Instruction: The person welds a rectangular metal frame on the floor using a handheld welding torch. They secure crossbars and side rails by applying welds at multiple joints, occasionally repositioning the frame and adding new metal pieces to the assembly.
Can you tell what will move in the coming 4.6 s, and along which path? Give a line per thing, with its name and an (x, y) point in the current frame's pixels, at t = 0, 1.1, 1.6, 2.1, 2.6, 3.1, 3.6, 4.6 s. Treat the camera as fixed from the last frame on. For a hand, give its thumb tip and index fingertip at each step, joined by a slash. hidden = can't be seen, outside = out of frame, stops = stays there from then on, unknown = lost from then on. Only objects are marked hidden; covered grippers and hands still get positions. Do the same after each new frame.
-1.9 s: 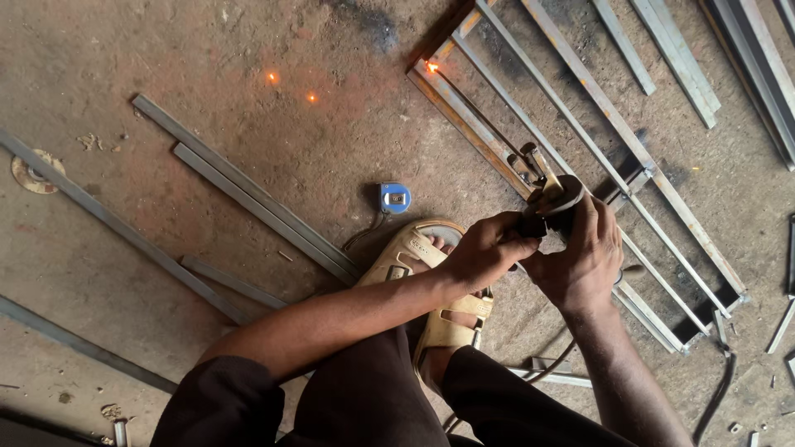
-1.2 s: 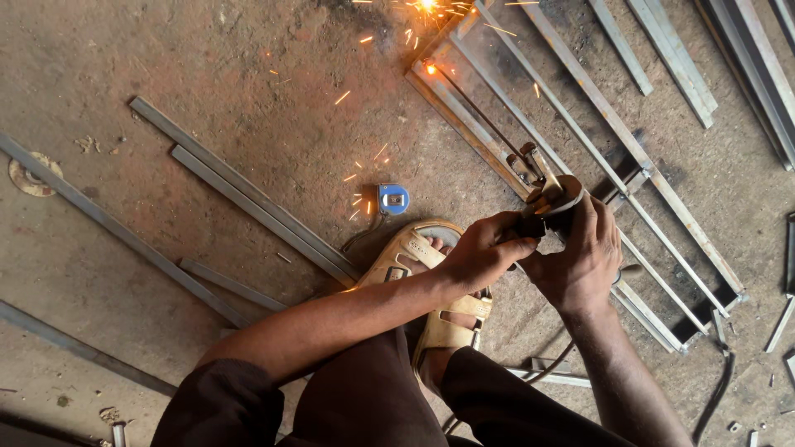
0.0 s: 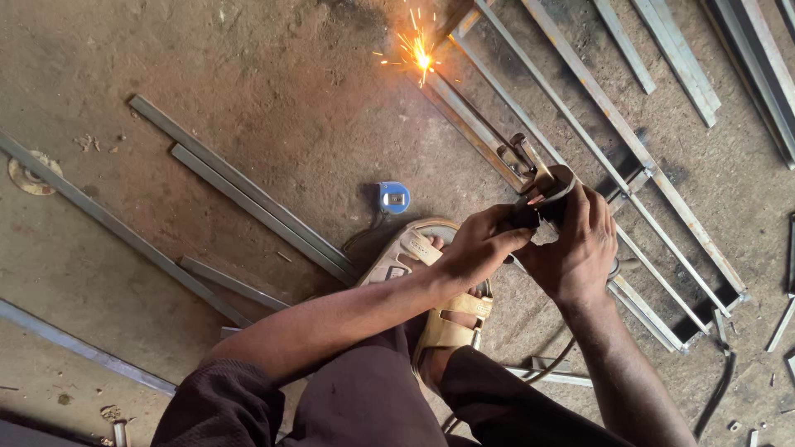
welding electrode holder with rod: (547, 196) (544, 196) (547, 192) (589, 160) (590, 155) (592, 157) (585, 154) (587, 150)
left hand: (525, 233)/(530, 217) (522, 232)/(528, 218) (526, 232)/(534, 210) (539, 250)/(528, 188) (545, 248)/(533, 186) (542, 244)/(537, 189) (541, 239)/(532, 187) (540, 235)/(535, 186)
right hand: (520, 227)/(567, 171) (520, 228)/(567, 175) (518, 217)/(551, 193) (533, 189)/(609, 150) (533, 192)/(612, 146) (535, 185)/(609, 147) (535, 186)/(592, 150) (536, 183)/(591, 152)

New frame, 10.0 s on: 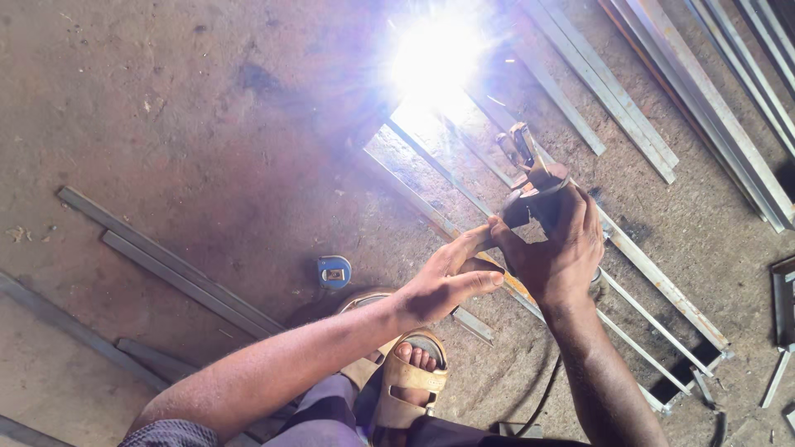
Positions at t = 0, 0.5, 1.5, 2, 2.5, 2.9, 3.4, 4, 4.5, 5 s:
welding electrode holder with rod: (539, 191) (539, 188) (537, 192) (542, 192) (512, 205) (472, 205) (509, 211) (480, 191) (496, 178) (493, 198)
left hand: (498, 277)/(494, 224) (498, 277)/(499, 226) (496, 278)/(499, 228) (498, 279)/(500, 225) (483, 284)/(489, 248) (456, 262)/(462, 247) (272, 199)/(239, 178) (293, 208)/(251, 184) stops
right hand: (495, 221)/(554, 182) (493, 222)/(546, 181) (494, 224)/(550, 183) (490, 221)/(555, 182) (473, 248)/(536, 195) (458, 245)/(500, 189) (517, 171)/(500, 188) (462, 212)/(493, 179) (466, 198)/(494, 181) (481, 208)/(499, 186)

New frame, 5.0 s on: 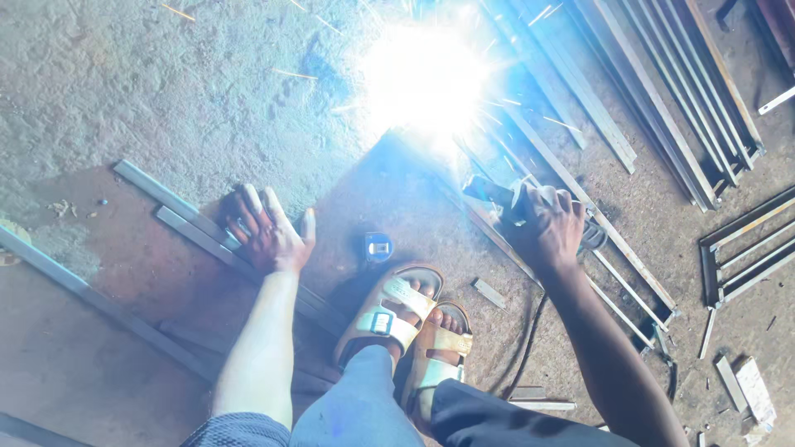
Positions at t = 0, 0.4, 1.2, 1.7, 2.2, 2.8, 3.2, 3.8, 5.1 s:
welding electrode holder with rod: (515, 202) (510, 199) (512, 198) (513, 198) (512, 195) (512, 196) (501, 217) (490, 217) (479, 223)
right hand: (504, 212)/(521, 192) (489, 214)/(512, 196) (497, 212)/(517, 193) (494, 210)/(515, 192) (489, 215)/(518, 188) (488, 213)/(517, 182) (482, 234)/(506, 208) (471, 238)/(492, 210) (457, 239)/(485, 217)

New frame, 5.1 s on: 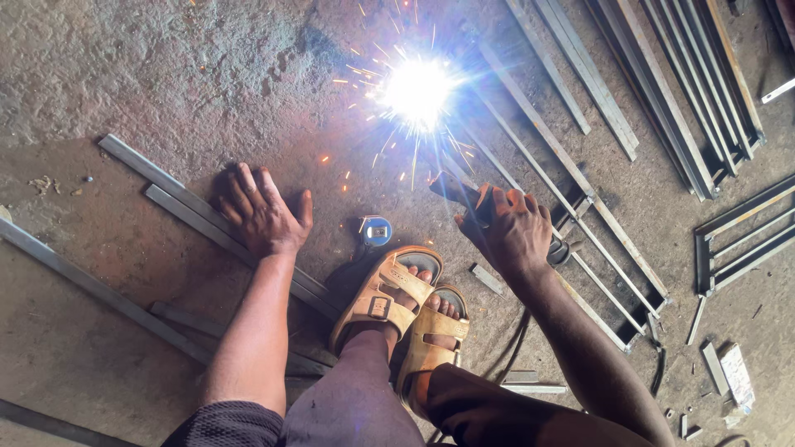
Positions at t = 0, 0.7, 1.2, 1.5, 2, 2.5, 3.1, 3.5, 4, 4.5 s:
welding electrode holder with rod: (481, 206) (486, 203) (717, 353) (655, 334) (648, 347) (632, 394) (622, 388) (626, 385) (645, 365) (634, 351)
rectangular metal frame with crossbars: (538, 187) (538, 187) (538, 187) (538, 187) (538, 187) (540, 185) (489, 156) (525, 154) (543, 160) (549, 155)
left hand: (307, 194)/(259, 168) (311, 192)/(262, 166) (320, 157)/(275, 127) (318, 156)/(280, 126) (333, 138)/(300, 95) (542, 84)/(561, 46) (506, 76)/(514, 58) (539, 74)/(555, 54) (543, 79)/(553, 66) (547, 79)/(556, 72)
right hand: (458, 222)/(488, 199) (476, 213)/(498, 208) (675, 343)/(718, 364) (627, 331)/(658, 348) (647, 337)/(642, 343) (671, 406)/(638, 385) (652, 395)/(626, 382) (648, 385)/(626, 379) (656, 355)/(640, 357) (647, 341)/(633, 342)

